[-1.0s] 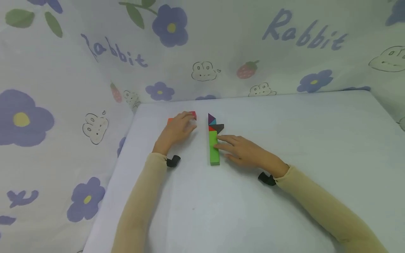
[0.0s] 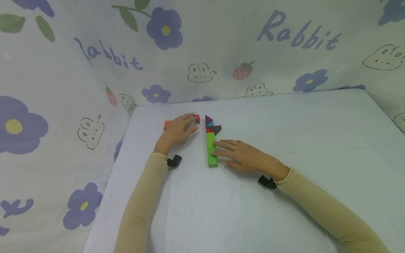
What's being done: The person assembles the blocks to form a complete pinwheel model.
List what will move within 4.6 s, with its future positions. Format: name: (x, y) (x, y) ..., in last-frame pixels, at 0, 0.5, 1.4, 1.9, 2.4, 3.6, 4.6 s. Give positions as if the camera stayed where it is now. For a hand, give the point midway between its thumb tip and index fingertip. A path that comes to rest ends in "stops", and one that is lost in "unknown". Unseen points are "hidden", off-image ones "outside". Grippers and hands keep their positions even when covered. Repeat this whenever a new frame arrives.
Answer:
small pink triangular block: hidden hidden hidden hidden hidden (183, 124) (180, 133)
left hand: (193, 123) (194, 125) (198, 128) (199, 127) (194, 123) (176, 127) (168, 127)

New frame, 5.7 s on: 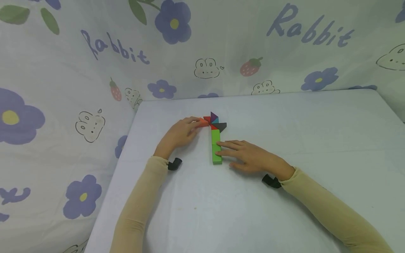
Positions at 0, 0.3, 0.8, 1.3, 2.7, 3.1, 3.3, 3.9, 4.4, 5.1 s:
small pink triangular block: (185, 130) (185, 130) (185, 130) (185, 130) (185, 130) (185, 130) (185, 130) (191, 129) (195, 128) (204, 128)
left hand: (196, 128) (197, 128) (198, 128) (198, 128) (176, 129) (172, 127) (172, 126) (185, 132) (188, 133) (197, 134)

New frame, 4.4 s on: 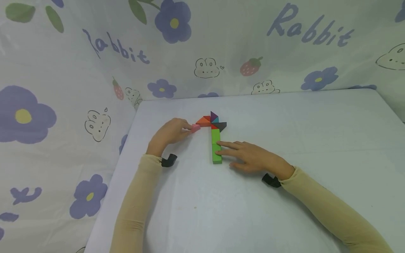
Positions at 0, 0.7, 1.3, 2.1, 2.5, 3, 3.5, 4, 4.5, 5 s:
small pink triangular block: (196, 128) (204, 127) stops
orange triangular block: hidden (173, 126) (173, 126) (173, 127) (173, 127) (181, 131) (184, 133) (185, 134) (202, 137) (209, 136)
left hand: (188, 132) (197, 133) (200, 132) (185, 127) (172, 128) (179, 132) (181, 133) (177, 137) (194, 143) (201, 141)

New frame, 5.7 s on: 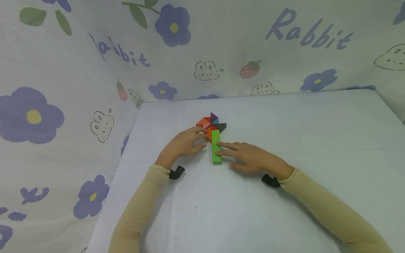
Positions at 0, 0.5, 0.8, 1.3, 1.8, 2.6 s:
left hand: (203, 143) (203, 141) (203, 140) (201, 132) stops

